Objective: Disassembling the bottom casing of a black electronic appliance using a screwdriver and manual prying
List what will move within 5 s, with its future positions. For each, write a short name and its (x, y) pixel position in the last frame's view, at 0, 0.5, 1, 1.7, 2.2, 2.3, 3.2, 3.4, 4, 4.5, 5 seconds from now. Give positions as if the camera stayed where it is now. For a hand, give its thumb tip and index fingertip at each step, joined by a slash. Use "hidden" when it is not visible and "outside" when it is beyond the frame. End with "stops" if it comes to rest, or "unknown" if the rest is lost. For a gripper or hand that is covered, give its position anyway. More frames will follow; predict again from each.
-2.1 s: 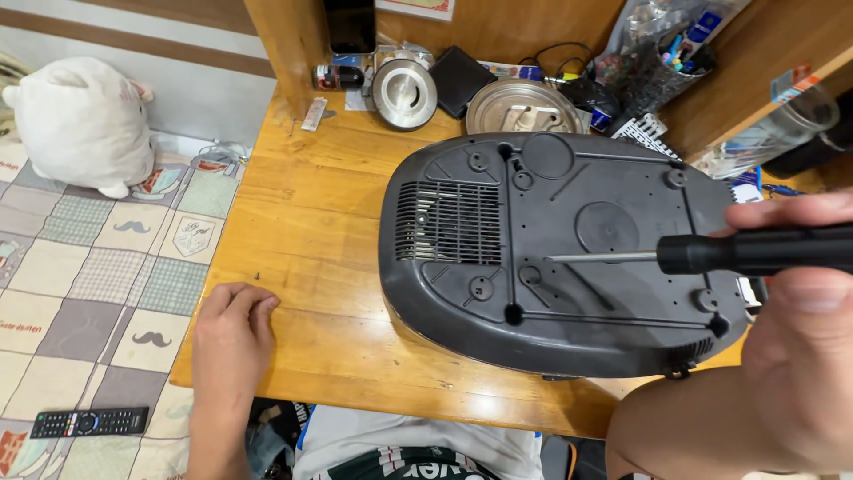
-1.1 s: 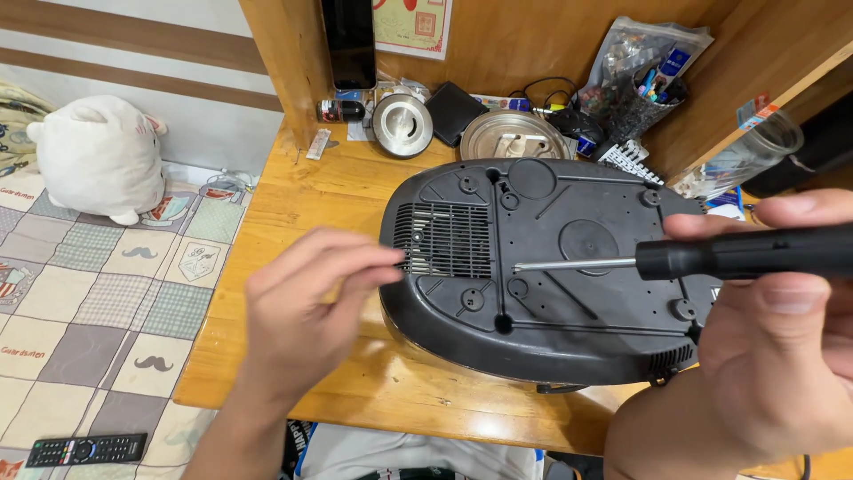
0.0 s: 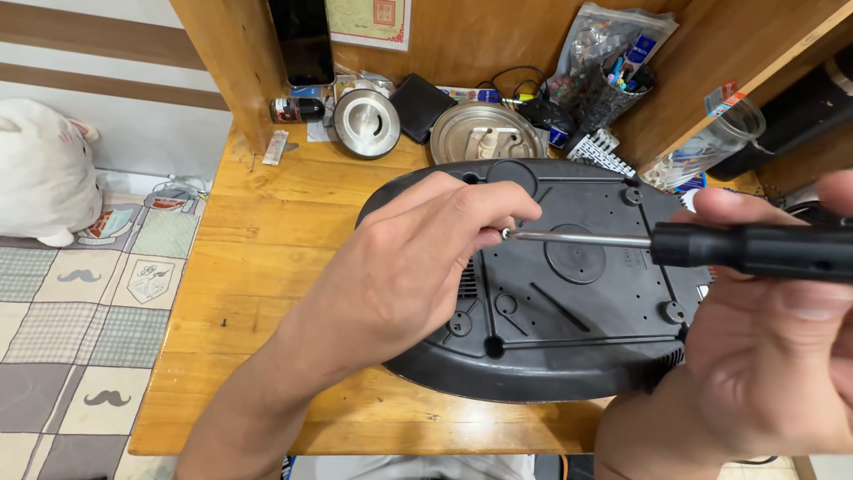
black appliance (rice cooker): (536, 280) (536, 280) (536, 280) (536, 280) (536, 280) (536, 280) (536, 280) (536, 280) (527, 337) (560, 366) (556, 360)
black-handled screwdriver: (700, 245) (682, 261) (645, 188) (517, 132) (505, 139) (504, 140) (481, 123) (490, 127) (586, 112) (614, 191) (668, 277)
small metal screw: (507, 233) (496, 231) (498, 196) hidden hidden hidden hidden hidden hidden hidden hidden
left hand: (478, 226)/(529, 214) (450, 233)/(510, 230) (489, 199)/(501, 176) (448, 183)/(471, 156) (449, 179)/(469, 149) (450, 179)/(470, 147) (461, 179)/(481, 111) (458, 179)/(465, 132) (440, 370)/(415, 276) (480, 454)/(448, 263) (441, 367)/(463, 327)
right hand: (826, 281)/(833, 211) (720, 272)/(781, 226) (658, 198)/(752, 159) (530, 131)/(537, 64) (508, 141)/(507, 85) (509, 143)/(507, 84) (482, 144)/(491, 54) (483, 142)/(503, 59) (609, 66)/(606, 59) (674, 128)/(641, 137) (662, 276)/(686, 248)

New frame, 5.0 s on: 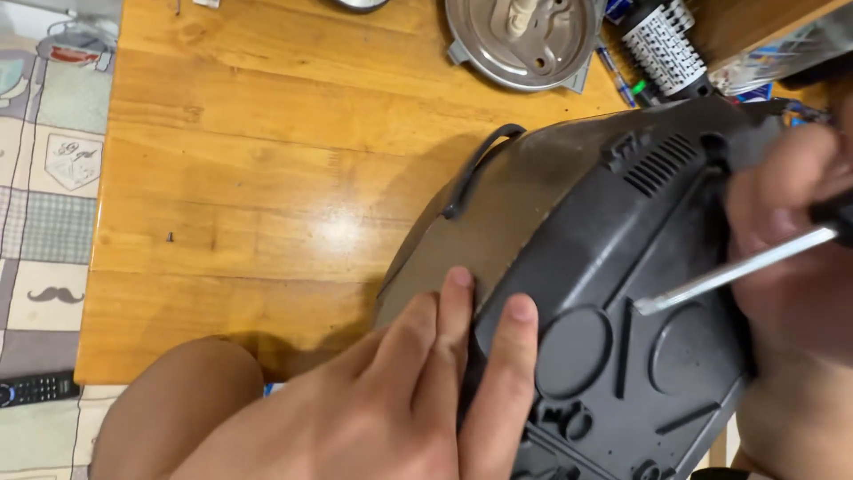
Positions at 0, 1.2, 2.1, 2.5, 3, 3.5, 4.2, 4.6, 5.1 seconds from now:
black appliance (rice cooker): (580, 307) (584, 286) (588, 285) (587, 276) (584, 276) (585, 264) (574, 270) stops
black-handled screwdriver: (800, 243) (587, 467) (558, 463) outside outside (616, 454) (509, 381) (508, 368) (519, 362)
left hand: (466, 349)/(512, 309) (492, 377)/(508, 330) (476, 385)/(510, 327) (462, 372)/(496, 306) (465, 425)/(481, 281) (467, 461)/(468, 262) (447, 415)/(440, 263) (457, 438)/(449, 216) (456, 443)/(446, 217)
right hand: (796, 243)/(842, 203) outside/(615, 479) outside outside outside/(545, 478) outside/(501, 389) (494, 405)/(574, 423) (476, 396)/(574, 422) (485, 391)/(491, 316)

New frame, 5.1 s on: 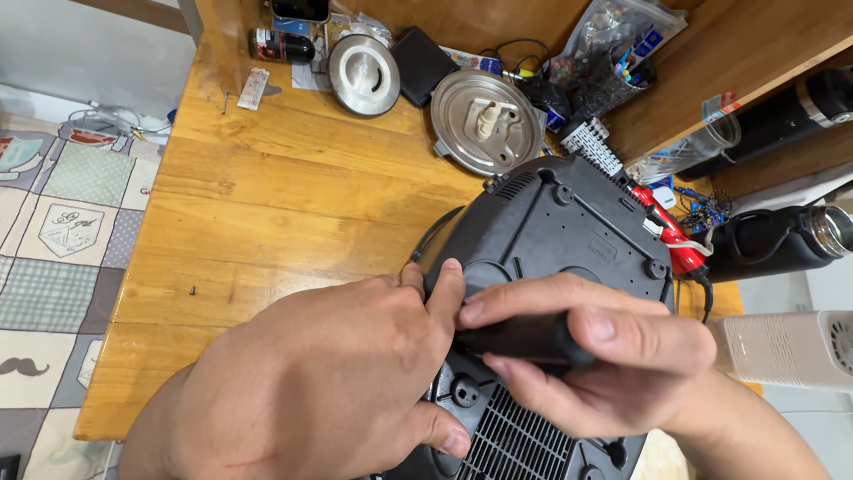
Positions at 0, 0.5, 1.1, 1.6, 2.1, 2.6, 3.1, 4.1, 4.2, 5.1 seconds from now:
black appliance (rice cooker): (546, 309) (548, 305) (545, 308) (546, 304) (565, 317) (568, 314) (568, 312) (567, 309) (567, 309) (568, 316)
black-handled screwdriver: (522, 339) (523, 372) (515, 373) (523, 370) (549, 437) (567, 446) (559, 447) (567, 463) (566, 461) (550, 449)
left hand: (470, 445)/(454, 265) (464, 446)/(446, 285) (464, 440)/(429, 326) (461, 445)/(428, 321) outside/(530, 266) (517, 439)/(551, 274) (521, 408)/(552, 278) (529, 400)/(553, 284) (527, 396)/(554, 284) (477, 388)/(548, 282)
right hand: (500, 369)/(506, 304) (497, 390)/(482, 334) (470, 388)/(490, 336) (560, 411)/(499, 346) (575, 473)/(585, 432) outside/(616, 461) outside/(585, 464) outside/(611, 459) (655, 478)/(609, 456) outside/(577, 465)

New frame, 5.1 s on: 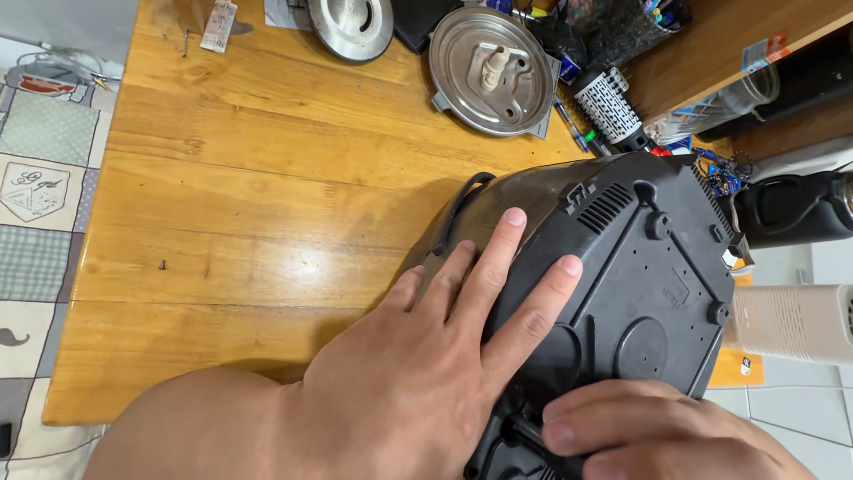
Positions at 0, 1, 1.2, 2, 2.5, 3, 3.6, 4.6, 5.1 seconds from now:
black appliance (rice cooker): (586, 307) (585, 304) (588, 304) (578, 324) (572, 333) (573, 329) (574, 323) (568, 352) (568, 352)
black-handled screwdriver: (560, 456) (547, 447) (543, 445) (574, 464) (567, 362) (568, 397) (569, 386) (566, 325) (583, 310)
left hand: (478, 380)/(567, 267) (505, 393)/(567, 271) (498, 392)/(567, 265) outside/(543, 208) outside/(546, 205) outside/(550, 205) outside/(550, 203) (489, 442)/(593, 165) (649, 354)/(727, 283)
right hand: outside/(590, 474) outside/(594, 471) outside/(567, 468) outside/(514, 409) (529, 389)/(508, 337) (531, 402)/(517, 353) (543, 399)/(516, 348) (539, 352)/(678, 329) (532, 338)/(597, 272)

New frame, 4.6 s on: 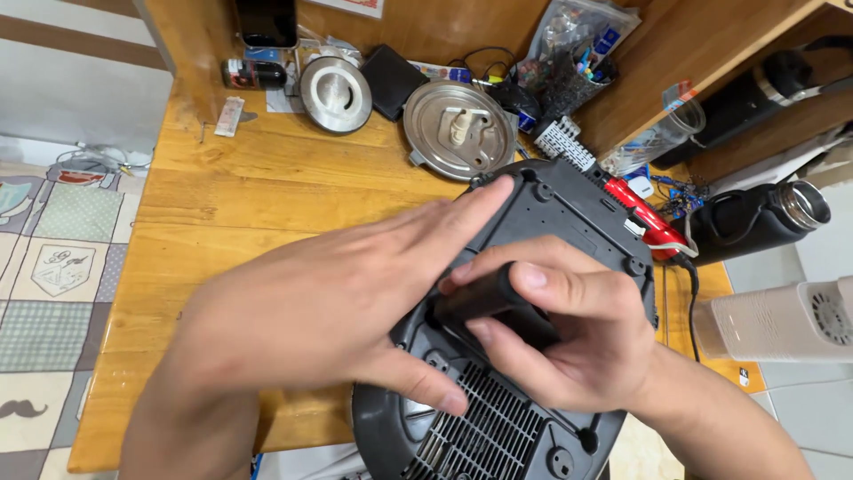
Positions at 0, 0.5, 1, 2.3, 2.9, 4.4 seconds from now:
black appliance (rice cooker): (513, 333) (513, 333) (513, 333) (542, 340) (530, 327) (555, 331)
black-handled screwdriver: (482, 297) (499, 288) (509, 293) (522, 316) (498, 278) hidden
left hand: (452, 415)/(499, 186) (518, 298)/(556, 244) (514, 324)/(581, 262) (484, 301)/(584, 264) (526, 304)/(563, 240) (563, 281)/(573, 308)
right hand: (480, 331)/(529, 276) (485, 330)/(515, 264) (474, 334)/(505, 267) (483, 367)/(472, 281) (512, 374)/(488, 295) (528, 380)/(493, 304)

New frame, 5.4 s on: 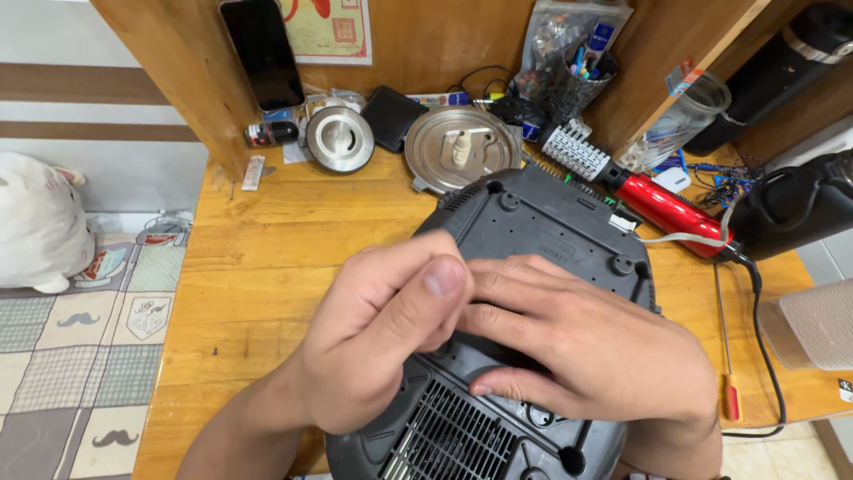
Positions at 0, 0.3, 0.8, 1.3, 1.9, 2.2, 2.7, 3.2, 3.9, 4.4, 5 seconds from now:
black appliance (rice cooker): (501, 344) (505, 343) (506, 344) (503, 345) (506, 342) (503, 341) (499, 343) (501, 345) (512, 318) (503, 340) (507, 331)
left hand: (449, 269)/(432, 333) (447, 285)/(445, 329) (450, 291)/(446, 335) (458, 294)/(467, 331) (441, 288)/(486, 300) (433, 285)/(466, 325) (435, 302)/(481, 330) (442, 309)/(474, 349) (401, 310)/(445, 344) (347, 329)/(437, 354) (413, 320)/(450, 353)
right hand: (471, 394)/(435, 320) (471, 391)/(441, 326) (471, 394)/(444, 331) (471, 396)/(449, 335) (472, 391)/(448, 333) (468, 393)/(449, 329) (470, 392)/(457, 334) (471, 395)/(458, 345) (497, 382)/(471, 323) (485, 392)/(505, 355) (474, 392)/(449, 323)

